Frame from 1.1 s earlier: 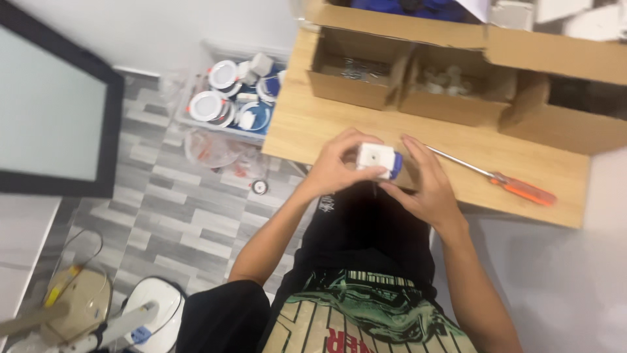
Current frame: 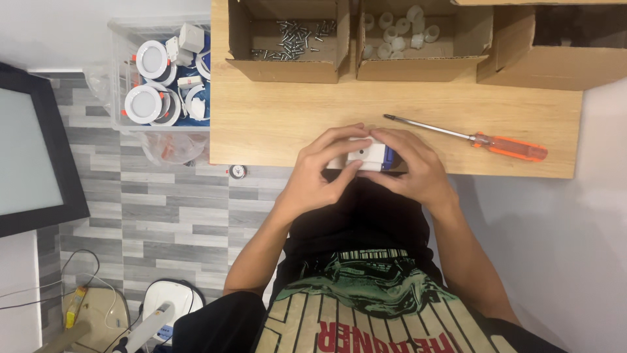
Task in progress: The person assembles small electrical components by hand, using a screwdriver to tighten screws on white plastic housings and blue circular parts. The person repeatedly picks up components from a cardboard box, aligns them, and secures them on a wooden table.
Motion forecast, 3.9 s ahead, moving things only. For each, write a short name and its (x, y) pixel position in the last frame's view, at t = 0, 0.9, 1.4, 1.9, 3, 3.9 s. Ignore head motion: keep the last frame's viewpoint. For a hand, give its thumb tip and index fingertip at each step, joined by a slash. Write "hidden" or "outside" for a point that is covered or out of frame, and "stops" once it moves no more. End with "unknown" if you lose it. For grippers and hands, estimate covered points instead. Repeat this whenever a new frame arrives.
white and blue plastic socket housing: (370, 155) (372, 156) (375, 156) (374, 156) (379, 144) (377, 139)
small white plastic cap: (361, 152) (362, 155) (368, 148) (382, 67) hidden hidden
orange-handled screwdriver: (470, 138) (470, 138) (470, 138) (470, 138) (473, 146) (461, 177)
left hand: (364, 163)/(370, 142) (365, 163)/(354, 156) (373, 158)/(373, 136) (388, 74)/(394, 55) (392, 163)/(393, 134) (387, 156)/(391, 132)
right hand: (361, 169)/(374, 131) (364, 171)/(376, 133) (365, 172)/(378, 134) (362, 174)/(380, 136) (498, 156)/(517, 149) (498, 185)/(511, 177)

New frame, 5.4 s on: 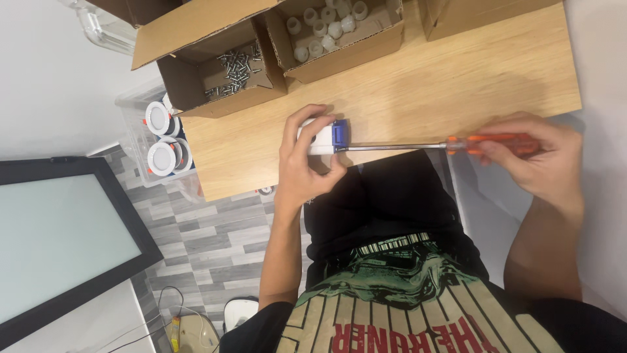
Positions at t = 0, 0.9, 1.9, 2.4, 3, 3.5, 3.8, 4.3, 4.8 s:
right hand: (478, 147)/(482, 132) (475, 150)/(485, 137) (489, 130)/(485, 124) (493, 128)/(484, 123) (496, 134)/(490, 127) (492, 140)/(489, 129) (480, 148)/(489, 137) (490, 144)/(484, 131) (493, 152)/(490, 129)

